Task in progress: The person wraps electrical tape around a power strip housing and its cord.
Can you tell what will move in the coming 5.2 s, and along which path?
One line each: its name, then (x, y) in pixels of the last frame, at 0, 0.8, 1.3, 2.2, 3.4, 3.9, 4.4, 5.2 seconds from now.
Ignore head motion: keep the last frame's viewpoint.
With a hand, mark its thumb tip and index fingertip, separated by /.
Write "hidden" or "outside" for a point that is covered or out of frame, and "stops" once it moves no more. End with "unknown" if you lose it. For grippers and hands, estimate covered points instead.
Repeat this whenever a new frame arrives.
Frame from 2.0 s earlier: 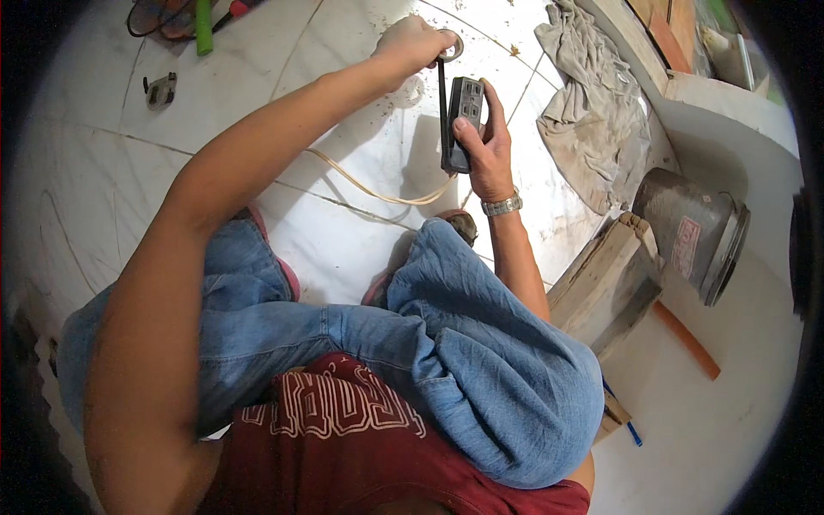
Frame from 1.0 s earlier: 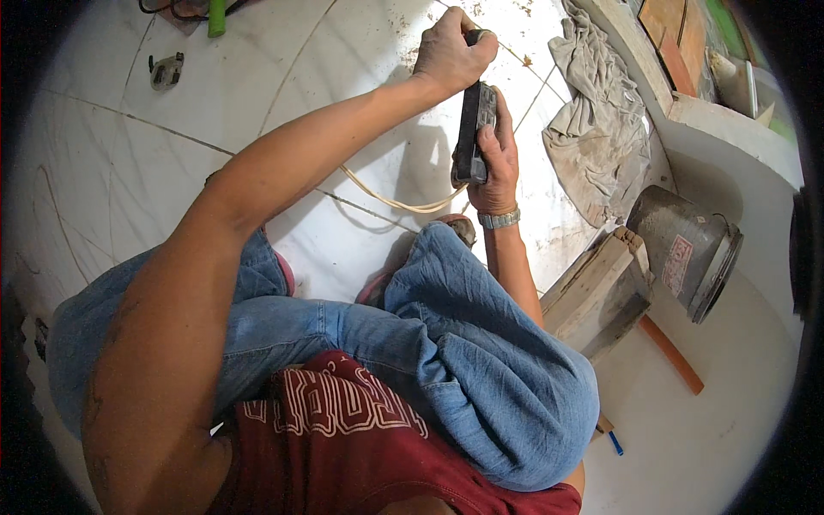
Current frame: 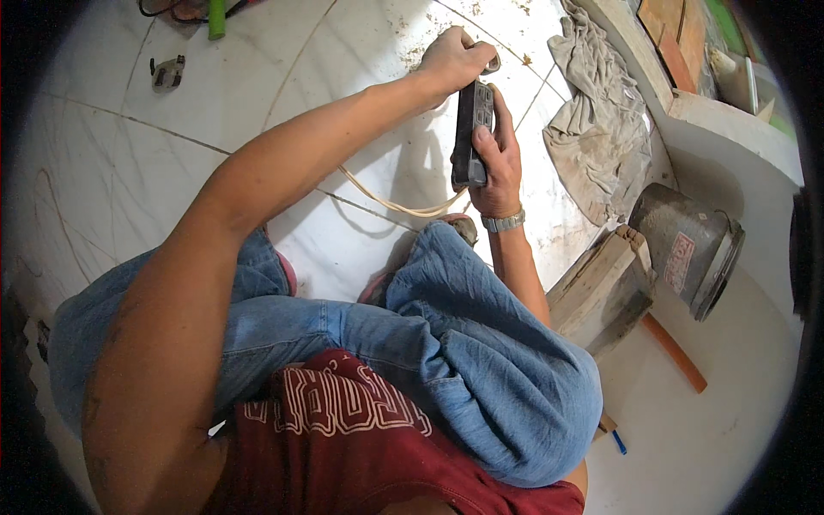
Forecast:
black power strip with cream cord: (474, 135) (471, 133) (473, 134) (473, 137) (471, 163) (474, 166) (475, 142) (491, 130)
roll of black electrical tape: (485, 59) (481, 41) (482, 41) (496, 62) (527, 103) (523, 107) (494, 88) (526, 89)
left hand: (495, 51)/(472, 52) (492, 32)/(467, 34) (491, 32)/(469, 35) (515, 52)/(500, 61) (557, 111)/(531, 111) (555, 114)/(525, 103) (515, 45)/(504, 71) (505, 111)/(508, 81)
right hand: (481, 128)/(489, 91) (477, 127)/(486, 93) (480, 127)/(490, 92) (474, 137)/(492, 93) (455, 204)/(477, 129) (462, 198)/(479, 127) (484, 152)/(491, 102) (507, 129)/(509, 95)

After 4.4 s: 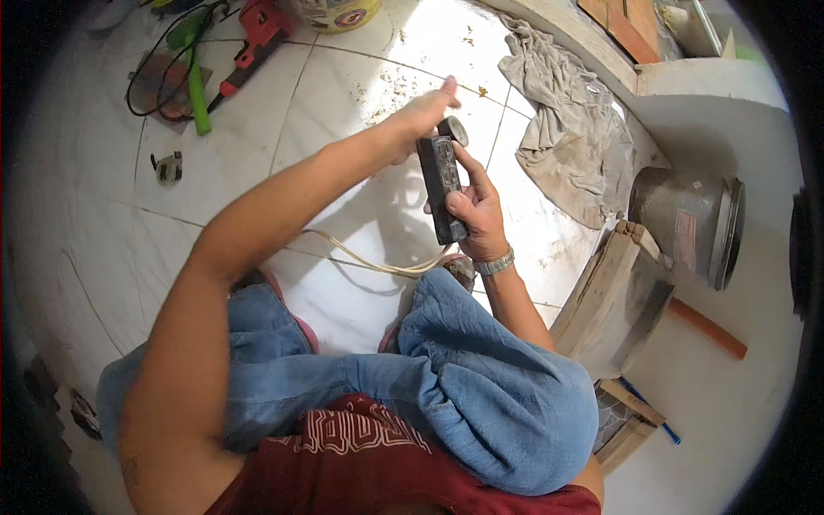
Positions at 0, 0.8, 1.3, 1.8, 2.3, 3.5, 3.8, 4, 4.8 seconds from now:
black power strip with cream cord: (443, 189) (456, 174) (455, 166) (454, 160) (455, 154) (428, 159) (421, 151) (416, 152) (409, 152)
roll of black electrical tape: (455, 131) (478, 125) (474, 123) (485, 120) (503, 108) (482, 112) (483, 129) (477, 144) (446, 176)
left hand: (459, 85)/(461, 111) (461, 153)/(461, 123) (455, 214)/(455, 112) (447, 201)/(454, 104) (453, 113)/(461, 97) (430, 106)/(467, 132) (417, 92)/(452, 120) (411, 90)/(447, 121) (402, 93)/(442, 116)
right hand: (449, 198)/(452, 146) (467, 170)/(467, 135) (473, 156)/(461, 132) (469, 145)/(467, 126) (466, 148)/(482, 122) (489, 117)/(482, 100) (490, 137)/(484, 110) (489, 152)/(474, 127) (458, 181)/(436, 129)

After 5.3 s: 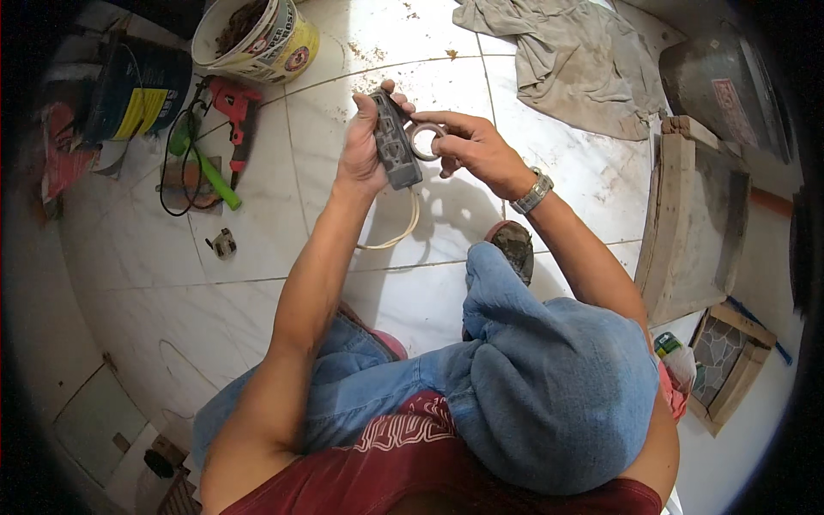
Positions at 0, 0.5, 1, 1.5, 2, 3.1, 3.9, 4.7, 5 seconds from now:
black power strip with cream cord: (395, 140) (396, 138) (389, 134) (373, 124) (373, 122) (366, 122) (384, 108) (386, 93) (382, 92)
roll of black electrical tape: (427, 140) (428, 145) (429, 149) (422, 138) (425, 160) (416, 177) (442, 151) (422, 157) (423, 164)
left hand: (350, 95)/(390, 85) (357, 91)/(391, 87) (352, 85)/(385, 80) (325, 77)/(362, 69) (327, 75)/(363, 71) (318, 75)/(344, 73) (378, 104)/(405, 104) (390, 89)/(399, 101) (393, 87)/(401, 102)
right hand: (439, 144)/(414, 120) (438, 144)/(432, 129) (442, 147)/(432, 135) (433, 133)/(426, 118) (435, 158)/(419, 143) (412, 174)/(400, 144) (420, 143)/(425, 138) (425, 184)/(423, 167) (430, 189)/(422, 174)

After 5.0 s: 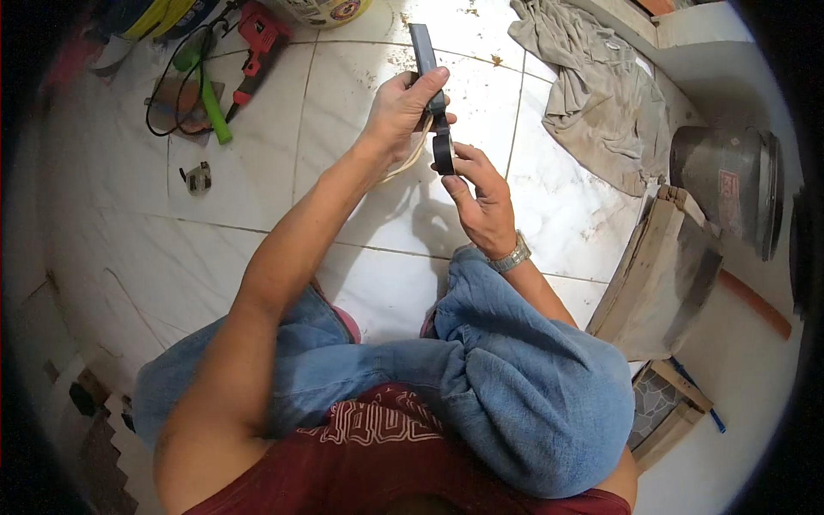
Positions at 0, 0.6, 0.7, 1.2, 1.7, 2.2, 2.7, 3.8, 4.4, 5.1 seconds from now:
black power strip with cream cord: (427, 71) (449, 91) (453, 98) (460, 112) (458, 117) (468, 129) (464, 129) (480, 143) (482, 142) (489, 149)
roll of black electrical tape: (444, 154) (459, 124) (466, 110) (476, 91) (475, 92) (479, 82) (479, 85) (508, 107) (519, 99) (534, 102)
left hand: (442, 70)/(439, 88) (462, 90)/(459, 97) (462, 89)/(472, 107) (455, 89)/(479, 120) (455, 88)/(480, 119) (456, 96)/(479, 132) (462, 128)/(478, 128) (476, 134)/(488, 150) (473, 139)/(490, 154) (479, 147)/(497, 166)
right hand: (443, 181)/(440, 163) (452, 152)/(456, 133) (459, 138)/(462, 122) (465, 118)/(471, 106) (469, 121)/(475, 105) (468, 103)/(480, 95) (469, 104)/(472, 89) (515, 106)/(531, 99) (526, 99)/(521, 71) (536, 107)/(527, 81)

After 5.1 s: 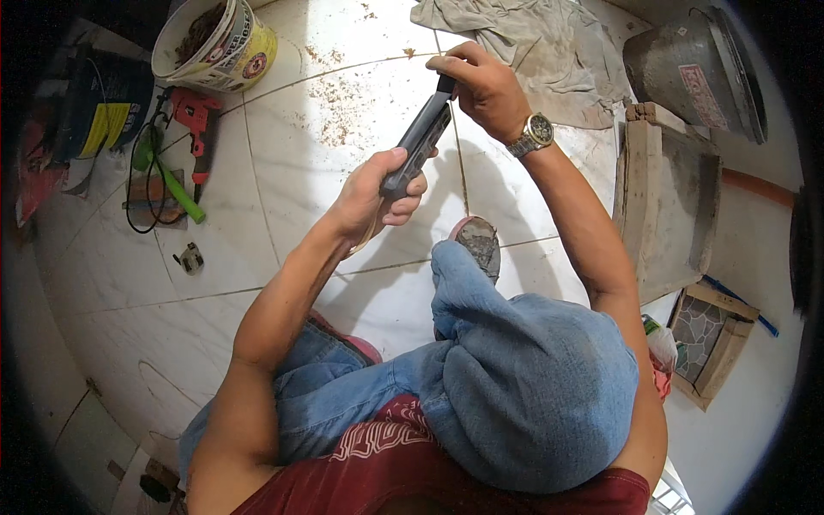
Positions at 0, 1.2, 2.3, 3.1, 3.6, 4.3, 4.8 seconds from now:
black power strip with cream cord: (417, 144) (419, 161) (393, 189) (370, 185) (371, 190) (363, 180) (361, 180)
roll of black electrical tape: (448, 80) (451, 101) (407, 124) (404, 133) (400, 134) (401, 162) (395, 169)
left hand: (403, 148)/(435, 157) (406, 163)/(446, 168) (384, 143)/(415, 154) (359, 138)/(374, 145) (359, 135)/(368, 145) (337, 123)/(360, 129) (335, 125)/(355, 130)
right hand: (454, 83)/(430, 63) (460, 106)/(432, 87) (424, 118)/(402, 100) (419, 133)/(400, 114) (412, 140)/(399, 118) (406, 156)/(379, 142) (407, 165)/(379, 151)

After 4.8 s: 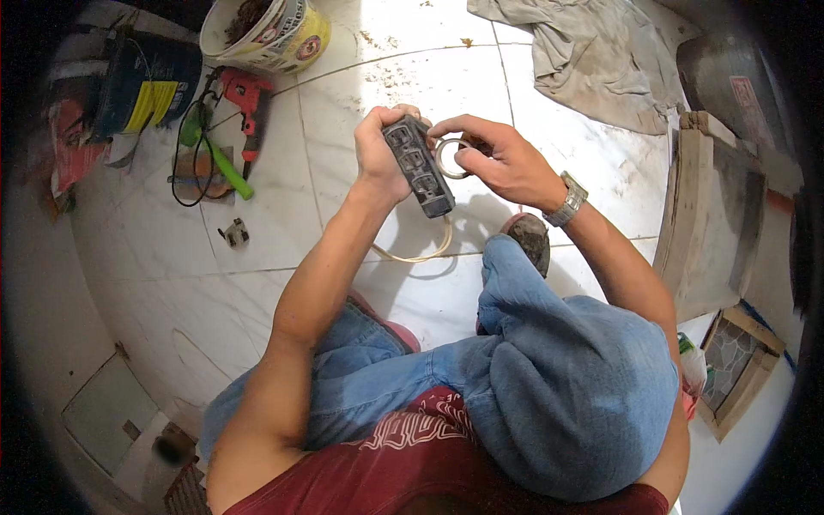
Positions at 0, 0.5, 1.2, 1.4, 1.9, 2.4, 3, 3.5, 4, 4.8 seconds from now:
black power strip with cream cord: (418, 166) (426, 163) (419, 166) (419, 165) (418, 166) (420, 166) (432, 161) (429, 156) (424, 149) (430, 152)
roll of black electrical tape: (455, 157) (466, 150) (456, 170) (456, 169) (459, 172) (457, 180) (466, 152) (453, 159) (456, 175) (469, 169)
left hand: (394, 109)/(415, 116) (402, 107)/(421, 113) (394, 111)/(410, 119) (394, 112)/(410, 114) (390, 115)/(408, 113) (389, 120)/(411, 121) (396, 112)/(409, 114) (413, 121)/(419, 110) (405, 114)/(409, 98) (399, 104)/(427, 114)
right hand: (467, 154)/(439, 138) (469, 153)/(436, 130) (465, 168)/(429, 147) (462, 171)/(428, 149) (465, 170)/(438, 150) (466, 182)/(438, 155) (458, 170)/(451, 132) (450, 170)/(449, 135) (469, 177)/(437, 146) (450, 193)/(442, 150)

